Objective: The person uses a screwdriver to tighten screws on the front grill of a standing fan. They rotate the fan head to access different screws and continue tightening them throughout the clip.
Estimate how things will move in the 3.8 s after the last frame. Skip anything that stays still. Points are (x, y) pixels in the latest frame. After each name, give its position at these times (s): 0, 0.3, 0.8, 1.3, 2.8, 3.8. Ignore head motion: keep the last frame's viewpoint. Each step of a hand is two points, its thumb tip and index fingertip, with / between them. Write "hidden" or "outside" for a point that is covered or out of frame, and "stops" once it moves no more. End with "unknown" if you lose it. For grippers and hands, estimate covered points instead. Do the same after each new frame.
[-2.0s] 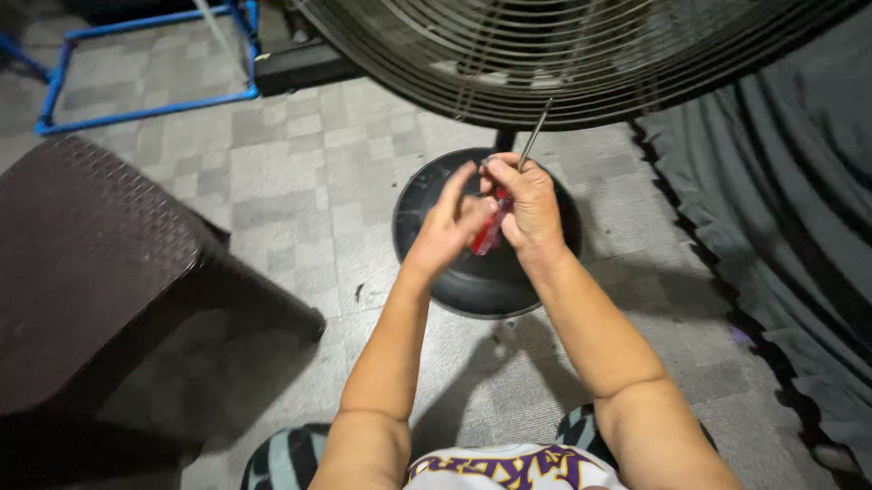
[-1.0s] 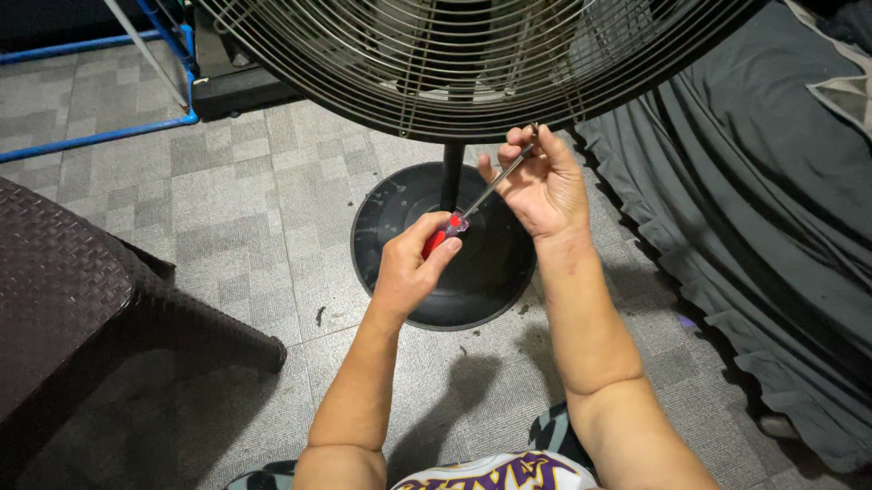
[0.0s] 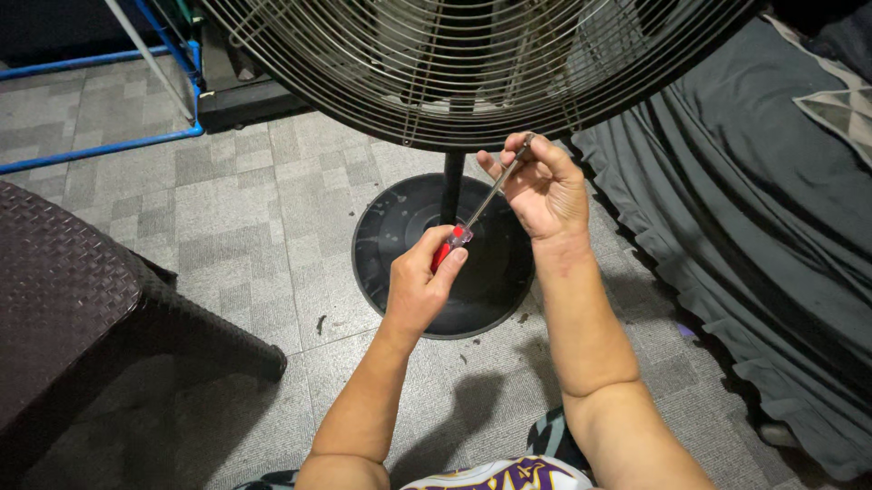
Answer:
red-handled screwdriver: (470, 226) (451, 222) (391, 169) (383, 169) (385, 225) (403, 263)
small metal screw: (527, 140) (523, 146) (439, 202) (429, 205) (435, 187) (434, 192)
left hand: (462, 249)/(456, 231) (444, 244)/(440, 233) (423, 201)/(416, 188) (417, 201)/(406, 193) (397, 253)/(388, 242) (400, 288)/(399, 286)
right hand: (539, 141)/(533, 144) (531, 149)/(527, 149) (443, 206)/(441, 194) (435, 209)/(433, 199) (442, 185)/(438, 185) (442, 188)/(437, 187)

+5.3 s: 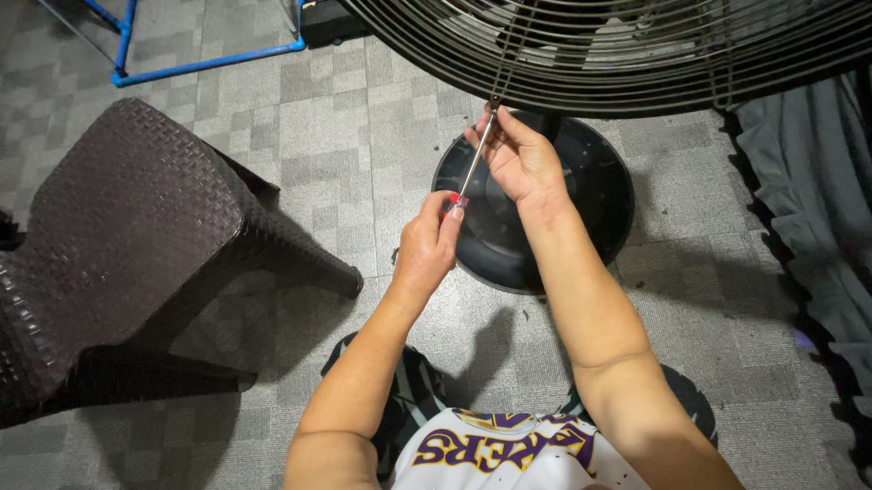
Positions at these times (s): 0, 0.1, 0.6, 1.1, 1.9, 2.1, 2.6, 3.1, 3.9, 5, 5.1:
red-handled screwdriver: (466, 186) (466, 185) (473, 191) (471, 191) (469, 188) (470, 186) (468, 184) (457, 173) (468, 158) stops
left hand: (458, 209)/(455, 197) (457, 209)/(459, 201) (455, 205)/(474, 204) (453, 205)/(473, 205) (450, 199)/(476, 198) (451, 197)/(477, 197) (448, 194)/(473, 194) (456, 196)/(453, 173) (466, 215)/(460, 155) (479, 185)/(471, 136) (475, 179)/(462, 146)
right hand: (504, 111)/(496, 107) (503, 110)/(496, 108) (507, 107)/(497, 110) (509, 110)/(497, 112) (511, 101)/(500, 108) (512, 100)/(500, 107) (509, 106)/(511, 88) (505, 107)/(511, 90) (502, 101)/(500, 91) (496, 104)/(485, 107) (498, 104)/(489, 105)

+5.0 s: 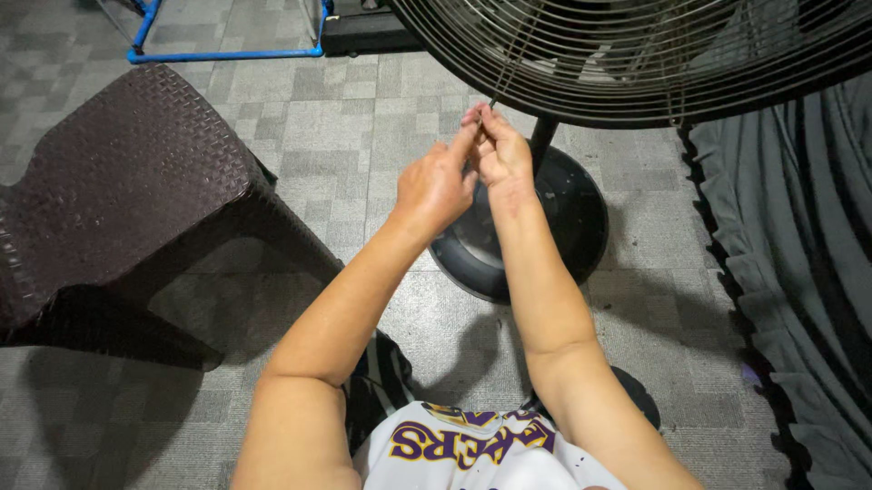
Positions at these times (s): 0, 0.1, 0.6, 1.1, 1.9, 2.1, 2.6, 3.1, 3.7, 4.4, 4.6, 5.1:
left hand: (471, 172)/(468, 126) (468, 164)/(458, 135) (451, 162)/(456, 165) (438, 158)/(456, 155) (464, 177)/(464, 134) (455, 166)/(456, 135) (451, 185)/(463, 141) (457, 163)/(453, 134) (455, 180)/(444, 166) (460, 182)/(454, 140) (468, 175)/(462, 139) (471, 178)/(462, 140)
right hand: (491, 107)/(481, 109) (492, 108)/(484, 108) (487, 108)/(472, 113) (486, 107)/(473, 108) (497, 104)/(502, 91) (497, 103)/(502, 92) (499, 103)/(505, 86) (484, 116)/(473, 120) (477, 110)/(465, 124) (489, 111)/(473, 123) (519, 105)/(503, 108) (529, 102)/(519, 106)

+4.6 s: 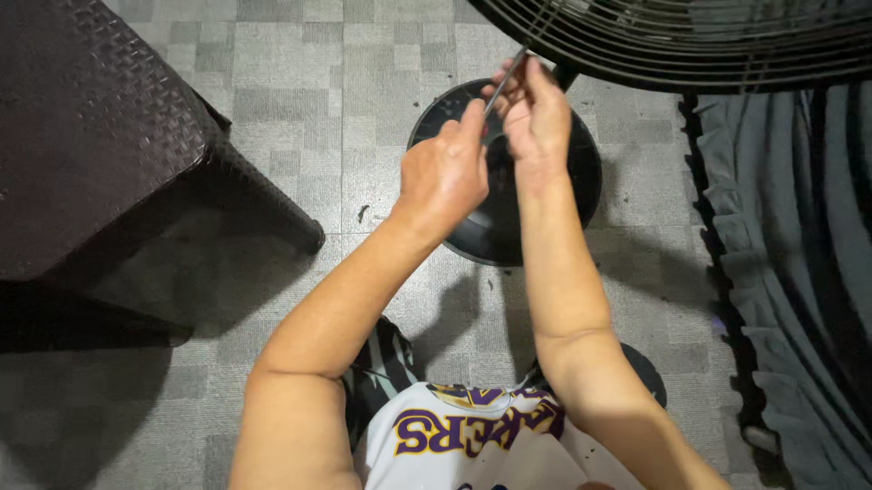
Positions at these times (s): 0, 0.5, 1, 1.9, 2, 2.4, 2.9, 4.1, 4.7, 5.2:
red-handled screwdriver: (484, 117) (484, 120) (481, 120) (479, 127) (477, 126) (480, 116) (477, 127) (470, 115) (472, 108) (460, 111)
small metal screw: hidden (540, 49) (529, 56) (522, 52) (521, 54) (519, 49) (513, 47) hidden hidden hidden
left hand: (480, 150)/(476, 106) (484, 153)/(475, 106) (479, 152)/(472, 114) (479, 157)/(475, 124) (478, 156)/(475, 125) (466, 159)/(475, 111) (486, 144)/(472, 121) (461, 135)/(468, 108) (465, 157)/(478, 95) (453, 134)/(457, 91)
right hand: (537, 61)/(518, 64) (548, 58)/(537, 63) (539, 63)/(529, 66) (532, 62)/(538, 47) (529, 65)/(539, 46) (528, 58)/(533, 43) (524, 56)/(507, 55) (518, 51)/(515, 38) (514, 51)/(522, 34) (517, 49)/(525, 33)

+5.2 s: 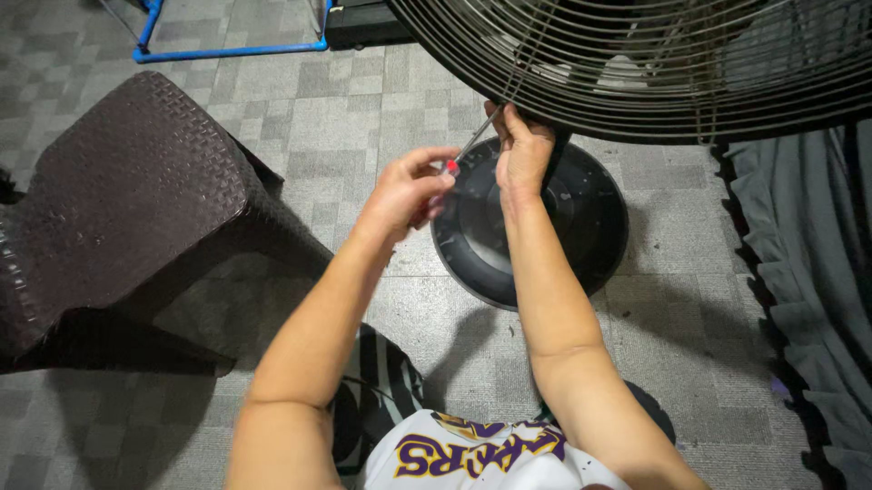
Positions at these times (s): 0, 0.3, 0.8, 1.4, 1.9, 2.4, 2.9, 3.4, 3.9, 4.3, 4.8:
red-handled screwdriver: (455, 162) (469, 158) (463, 161) (467, 154) (465, 160) (470, 166) (469, 166) (471, 154) (467, 154) (465, 151) (472, 143)
left hand: (448, 181)/(452, 145) (466, 195)/(475, 149) (465, 181)/(470, 147) (469, 174)/(459, 133) (445, 175)/(460, 152) (466, 206)/(476, 153) (465, 183)/(469, 151) (463, 181)/(469, 139) (443, 161)/(459, 142) (459, 170)/(465, 144) (465, 174)/(473, 145)
right hand: (509, 108)/(515, 94) (514, 102)/(519, 91) (517, 104)/(518, 99) (501, 119)/(490, 123) (523, 106)/(526, 94) (512, 106)/(522, 91) (513, 108)/(523, 94) (510, 107)/(497, 110) (512, 107)/(502, 106) (518, 105)/(530, 89) (511, 107)/(523, 92)

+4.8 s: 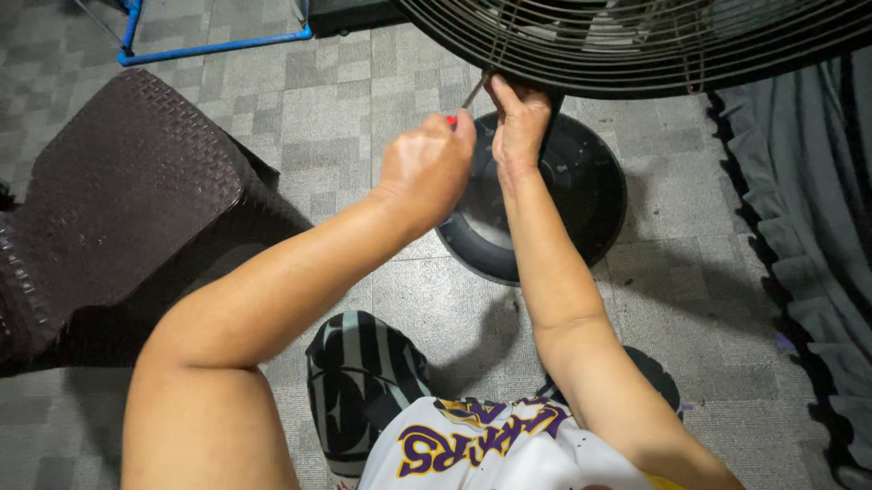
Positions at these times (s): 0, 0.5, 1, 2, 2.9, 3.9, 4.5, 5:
red-handled screwdriver: (456, 118) (450, 129) (452, 132) (439, 134) (444, 138) (449, 137) stops
left hand: (451, 151)/(458, 120) (441, 149)/(450, 113) (448, 166)/(463, 128) (437, 162)/(434, 123) (437, 164)/(438, 133) (442, 159)/(445, 132) stops
right hand: (497, 81)/(509, 65) (504, 81)/(521, 65) (507, 82)/(525, 67) (511, 85)/(500, 84) (510, 80)/(497, 79) (513, 70)/(500, 72) (518, 65)/(499, 69) (509, 71)/(499, 74)

